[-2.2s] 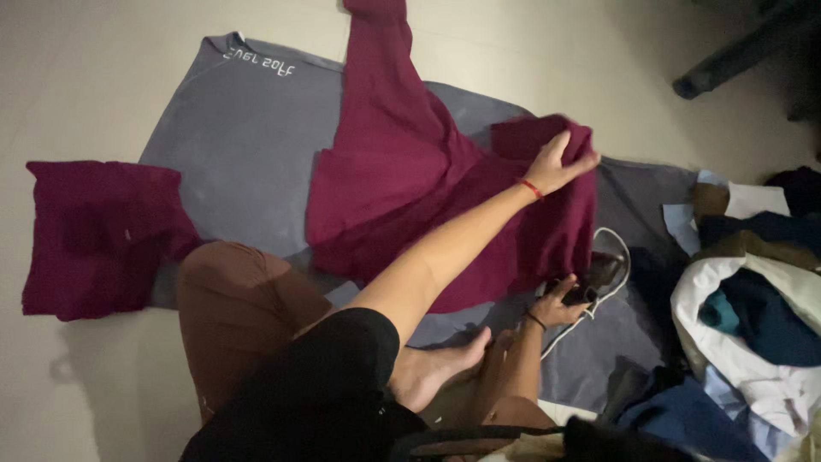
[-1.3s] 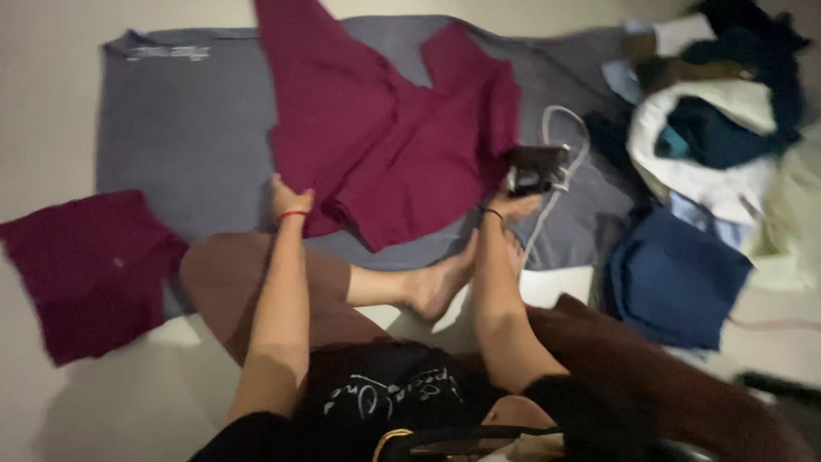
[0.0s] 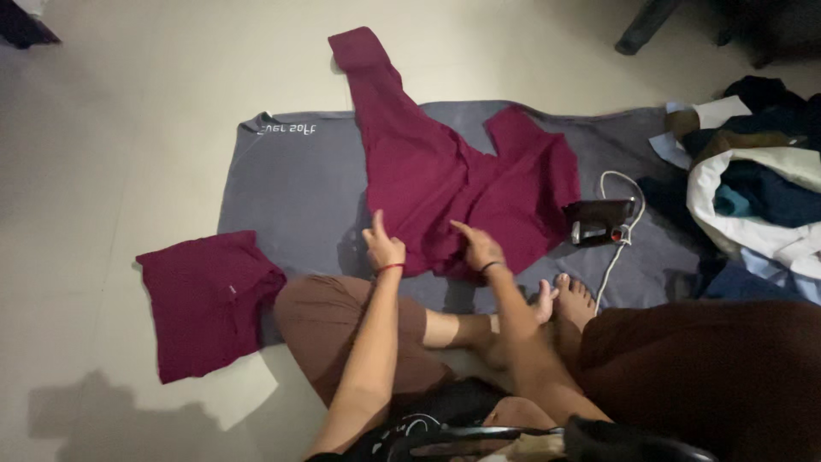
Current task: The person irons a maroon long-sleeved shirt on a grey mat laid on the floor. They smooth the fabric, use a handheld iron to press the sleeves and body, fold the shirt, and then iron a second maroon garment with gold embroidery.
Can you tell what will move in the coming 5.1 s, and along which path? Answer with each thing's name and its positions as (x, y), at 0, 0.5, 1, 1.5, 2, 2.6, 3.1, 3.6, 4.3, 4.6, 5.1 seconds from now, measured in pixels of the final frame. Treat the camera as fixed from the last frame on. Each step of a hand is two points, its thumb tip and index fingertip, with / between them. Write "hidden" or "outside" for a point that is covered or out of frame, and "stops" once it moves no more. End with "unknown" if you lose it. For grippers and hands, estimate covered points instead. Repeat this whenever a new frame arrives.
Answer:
maroon trousers: (443, 193) (436, 202) (434, 196) (432, 194) (425, 199) (424, 205) (421, 202) (421, 197) (416, 179) stops
left hand: (392, 240)/(378, 216) (394, 222)/(379, 227) (362, 172)/(348, 164) (333, 169)/(342, 165) (331, 146)/(337, 155) (339, 159)/(331, 164) (333, 149)/(323, 146) (298, 124)/(268, 116) (344, 179)/(337, 183) (333, 190)/(329, 201) (327, 181)/(319, 179)
right hand: (470, 248)/(457, 225) (466, 227)/(468, 211) (428, 137)/(428, 129) (412, 171)/(407, 171) (391, 124)/(400, 116) (393, 89)/(397, 60) (363, 150)/(363, 148) (401, 27)/(403, 25) (420, 183)/(427, 166) (410, 196)/(417, 184) (354, 248)/(352, 239)

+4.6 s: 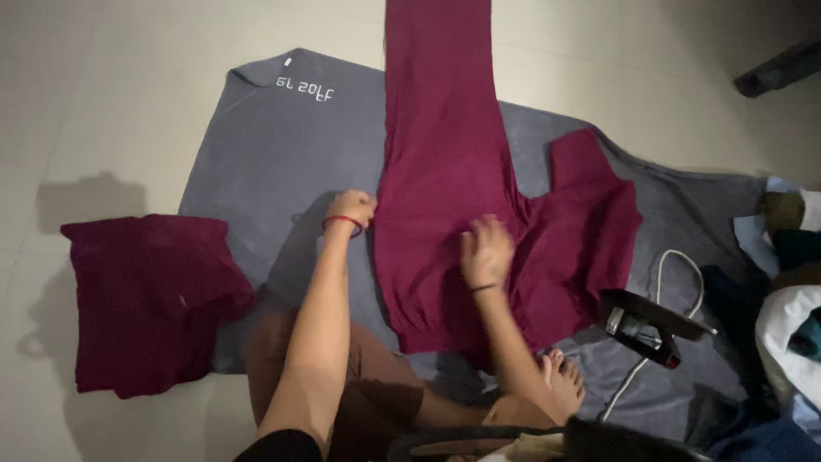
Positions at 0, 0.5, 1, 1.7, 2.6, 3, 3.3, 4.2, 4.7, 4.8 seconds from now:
maroon trousers: (475, 225) (474, 226) (493, 226) (503, 231) (468, 203) (459, 200) (456, 201) (450, 195) (448, 187) (448, 189)
black iron with white cord: (652, 326) (652, 326) (652, 326) (676, 322) (471, 224) (469, 208) (480, 149) (451, 190) (466, 111) (465, 110)
left hand: (374, 204)/(367, 213) (370, 196)/(361, 191) (478, 243)/(478, 220) (494, 287)/(501, 259) (374, 178)/(366, 173) (376, 175)/(368, 178) (380, 181)/(367, 171) (377, 144)/(370, 142) stops
right hand: (461, 237)/(473, 225) (385, 291)/(384, 278) (562, 261)/(556, 258) (686, 318)/(705, 339) (474, 199)/(487, 203) (476, 179)/(487, 183) (483, 119)/(493, 125) (457, 160)/(465, 167) (473, 70)/(479, 80) (471, 69)/(477, 80)

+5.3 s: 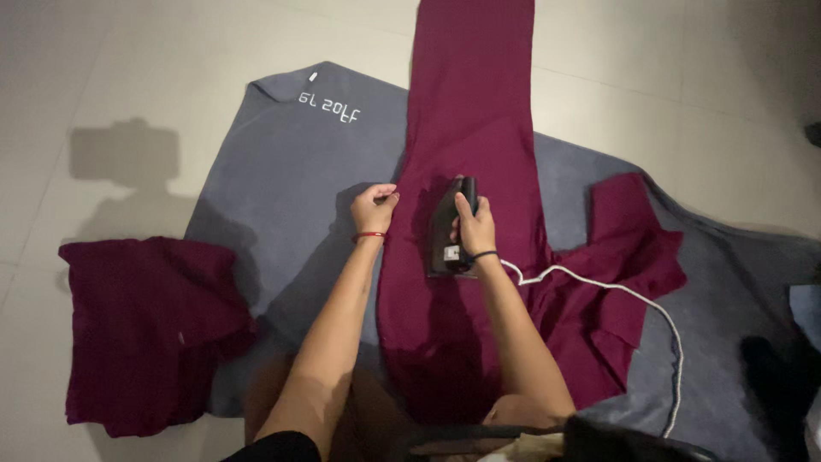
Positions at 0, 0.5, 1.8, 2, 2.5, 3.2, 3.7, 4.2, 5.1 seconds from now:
black iron with white cord: (453, 228) (444, 145) (434, 125) (432, 126) (425, 255) (457, 157) (453, 254) (471, 238) (486, 232)
left hand: (396, 194)/(393, 185) (401, 198)/(397, 188) (361, 160)/(353, 149) (361, 158)/(353, 146) (367, 158)/(358, 146) (379, 160)/(369, 146) (385, 182)/(371, 162) (397, 237)/(384, 217) (405, 202)/(391, 179)
right hand: (460, 195)/(465, 202) (446, 103)/(454, 109) (430, 78)/(439, 84) (428, 83)/(435, 93) (426, 224)/(432, 229) (444, 131)/(471, 126) (438, 248)/(451, 220) (466, 216)/(490, 209) (474, 211)/(487, 212)

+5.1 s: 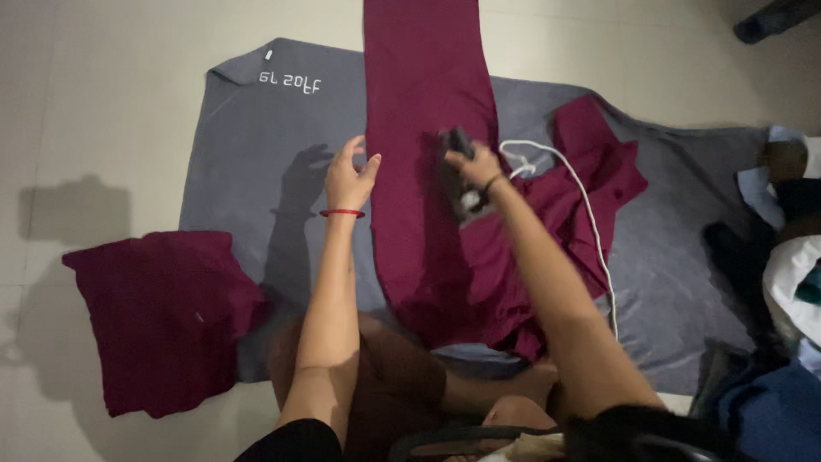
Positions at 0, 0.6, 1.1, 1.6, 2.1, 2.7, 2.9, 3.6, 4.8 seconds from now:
maroon trousers: (455, 205) (455, 205) (455, 205) (455, 205) (456, 182) (452, 194) (453, 198) (471, 221) (491, 250)
black iron with white cord: (464, 177) (421, 157) (401, 78) (486, 76) (517, 115) (551, 104) (559, 120) (569, 118) (569, 118)
left hand: (378, 157)/(360, 136) (377, 165)/(359, 149) (370, 161)/(355, 149) (375, 165)/(360, 159) (367, 160)/(363, 158) (376, 167)/(375, 164) (372, 162)/(369, 163) (382, 175)/(383, 164) (423, 237)/(409, 236)
right hand: (449, 158)/(462, 157) (402, 140)/(421, 134) (374, 75)/(394, 48) (465, 54)/(489, 44) (500, 82)/(524, 80) (572, 109)/(571, 109) (569, 127)/(578, 128) (536, 175)/(543, 160) (536, 212)/(539, 207)

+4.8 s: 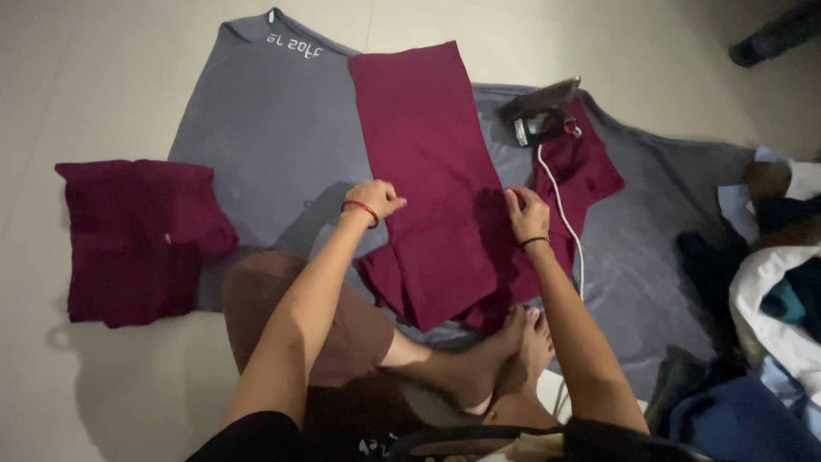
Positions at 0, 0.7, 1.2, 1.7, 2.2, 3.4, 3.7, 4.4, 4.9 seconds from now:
maroon trousers: (462, 218) (452, 210) (445, 199) (449, 184) (452, 189) (452, 204) (452, 200) (447, 216) (447, 216)
black iron with white cord: (541, 114) (541, 114) (541, 114) (541, 114) (541, 114) (541, 114) (541, 114) (534, 114) (482, 134)
left hand: (404, 203)/(392, 203) (362, 130)/(352, 109) (360, 127)/(353, 108) (363, 127)/(357, 109) (364, 127)/(357, 109) (378, 137)/(376, 115) (378, 137)/(377, 118) (361, 141)/(347, 111) (365, 144)/(354, 117)
right hand: (506, 192)/(510, 190) (462, 83)/(470, 80) (463, 68)/(470, 66) (377, 68)/(373, 61) (376, 60)/(375, 51) (431, 78)/(442, 72) (448, 57)/(459, 44) (540, 128)/(569, 124) (488, 117)/(498, 123)

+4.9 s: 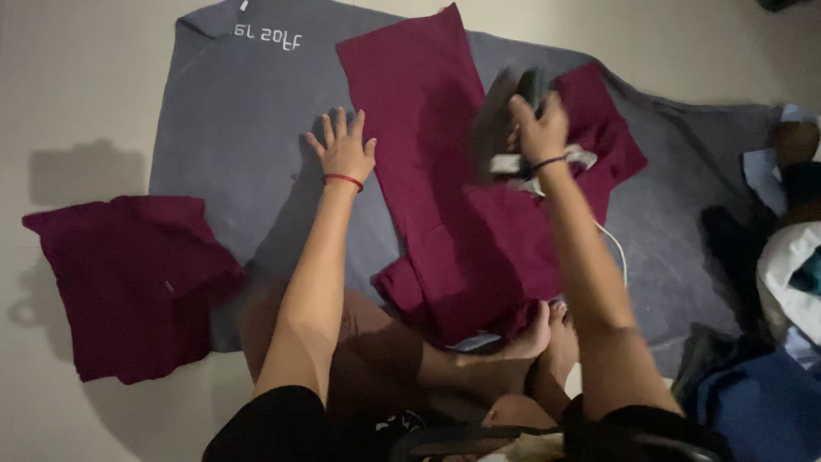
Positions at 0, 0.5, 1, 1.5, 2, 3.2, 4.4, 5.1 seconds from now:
black iron with white cord: (511, 126) (447, 206) (494, 171) (432, 201) (423, 157) (383, 158) (376, 152) (372, 110)
left hand: (375, 141)/(359, 110) (376, 153)/(361, 158) (389, 164)/(379, 165) (332, 144)/(337, 141) (326, 131)/(331, 127) (321, 135)/(319, 133) (313, 136)/(315, 131) (305, 129)/(310, 124)
right hand: (516, 103)/(527, 107) (470, 179)/(468, 185) (519, 138)/(512, 148) (450, 169)/(451, 175) (450, 128)/(449, 134) (385, 128)/(394, 135) (362, 121)/(380, 133) (355, 75)/(375, 87)

